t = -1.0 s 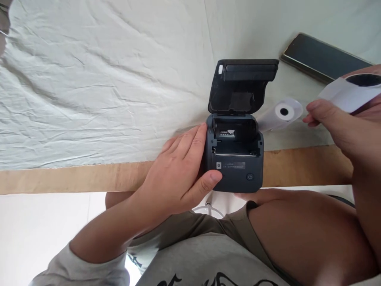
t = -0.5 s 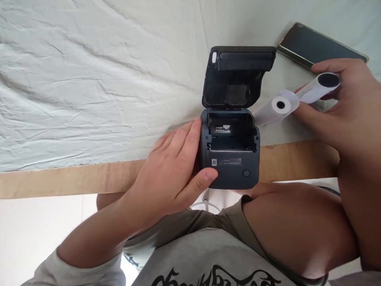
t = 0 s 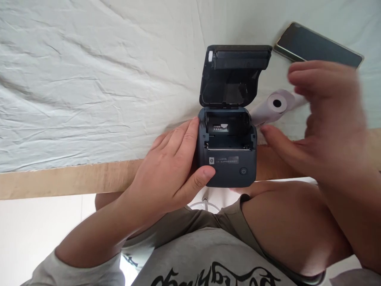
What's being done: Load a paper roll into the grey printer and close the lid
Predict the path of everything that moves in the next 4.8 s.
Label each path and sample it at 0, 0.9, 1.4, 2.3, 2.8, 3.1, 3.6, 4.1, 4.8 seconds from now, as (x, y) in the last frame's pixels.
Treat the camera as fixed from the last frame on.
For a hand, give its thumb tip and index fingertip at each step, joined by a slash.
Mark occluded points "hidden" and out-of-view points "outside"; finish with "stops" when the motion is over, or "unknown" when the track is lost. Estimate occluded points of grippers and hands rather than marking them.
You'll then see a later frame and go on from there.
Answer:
white paper roll with narrow core: (271, 108) (276, 112) (275, 114) (274, 113) (239, 121) (233, 120) (229, 138) stops
left hand: (216, 171)/(200, 120) (218, 172)/(201, 120) (217, 172)/(202, 120) (219, 171)/(200, 120) (216, 172)/(200, 120) (214, 172)/(203, 120) (217, 174)/(203, 118) (216, 163)/(204, 112) (215, 176)/(207, 114)

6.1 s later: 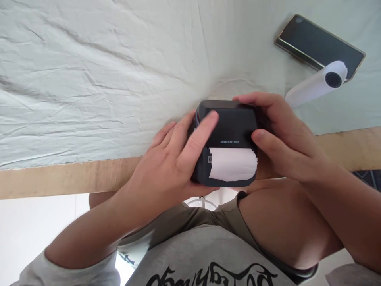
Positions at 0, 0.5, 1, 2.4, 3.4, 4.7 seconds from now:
grey label printer with hinged lid: (226, 142) (230, 138) (229, 134) stops
white paper roll with narrow core: (228, 138) (228, 138) (228, 138) (228, 138) (231, 125) (327, 84)
left hand: (225, 182)/(224, 116) (225, 179)/(216, 106) (227, 180)/(211, 112) (193, 140)/(192, 111) (191, 130)/(187, 153) (204, 159)/(166, 192)
right hand: (249, 134)/(232, 105) (253, 135)/(236, 98) (251, 132)/(241, 90) (255, 115)/(262, 93) (248, 107)/(240, 109) (316, 79)/(292, 71)

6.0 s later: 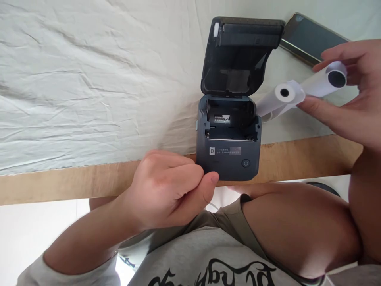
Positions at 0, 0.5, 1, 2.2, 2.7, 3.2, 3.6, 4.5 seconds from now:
left hand: (202, 168)/(172, 204) (204, 169)/(175, 204) (205, 167)/(180, 204) (211, 184)/(226, 147) (211, 184)/(225, 157) (218, 193)/(231, 156) (209, 180)/(222, 128) (214, 173)/(219, 133)

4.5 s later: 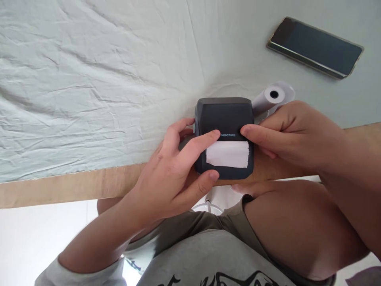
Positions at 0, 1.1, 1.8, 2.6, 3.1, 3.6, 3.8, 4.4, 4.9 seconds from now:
left hand: (212, 173)/(215, 135) (229, 182)/(208, 116) (228, 173)/(209, 116) (227, 177)/(203, 123) (224, 176)/(201, 121) (227, 176)/(201, 122) (226, 176)/(202, 121) (224, 178)/(203, 122) (212, 174)/(203, 120)
right hand: (224, 132)/(285, 149) (248, 123)/(262, 164) (253, 122)/(260, 161) (252, 130)/(263, 161) (245, 134)/(282, 134) (243, 103)/(250, 105) (228, 123)/(233, 121) unknown

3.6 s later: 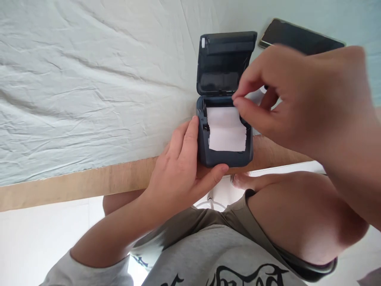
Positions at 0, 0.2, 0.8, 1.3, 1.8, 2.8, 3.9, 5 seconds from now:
white paper roll with narrow core: (257, 95) (257, 95) (257, 95) (257, 95) (257, 95) (264, 97) (269, 87) (224, 119)
white paper roll with wide black core: (226, 122) (223, 120) hidden hidden (297, 72) stops
left hand: (229, 164)/(202, 116) (228, 164)/(202, 114) (226, 166)/(204, 115) (215, 164)/(203, 113) (214, 165)/(205, 116) (214, 164)/(205, 114) (214, 162)/(203, 114) (220, 166)/(215, 120)
right hand: (240, 94)/(247, 96) (227, 117)/(231, 113) unknown

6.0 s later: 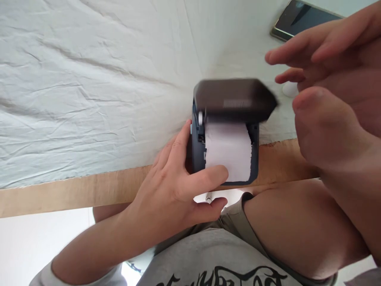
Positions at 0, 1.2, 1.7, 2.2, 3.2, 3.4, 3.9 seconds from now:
left hand: (212, 185)/(220, 173) (214, 178)/(203, 121) (216, 177)/(201, 121) (221, 180)/(203, 123) (217, 175)/(205, 126) (215, 175)/(199, 126) (211, 177)/(194, 122)

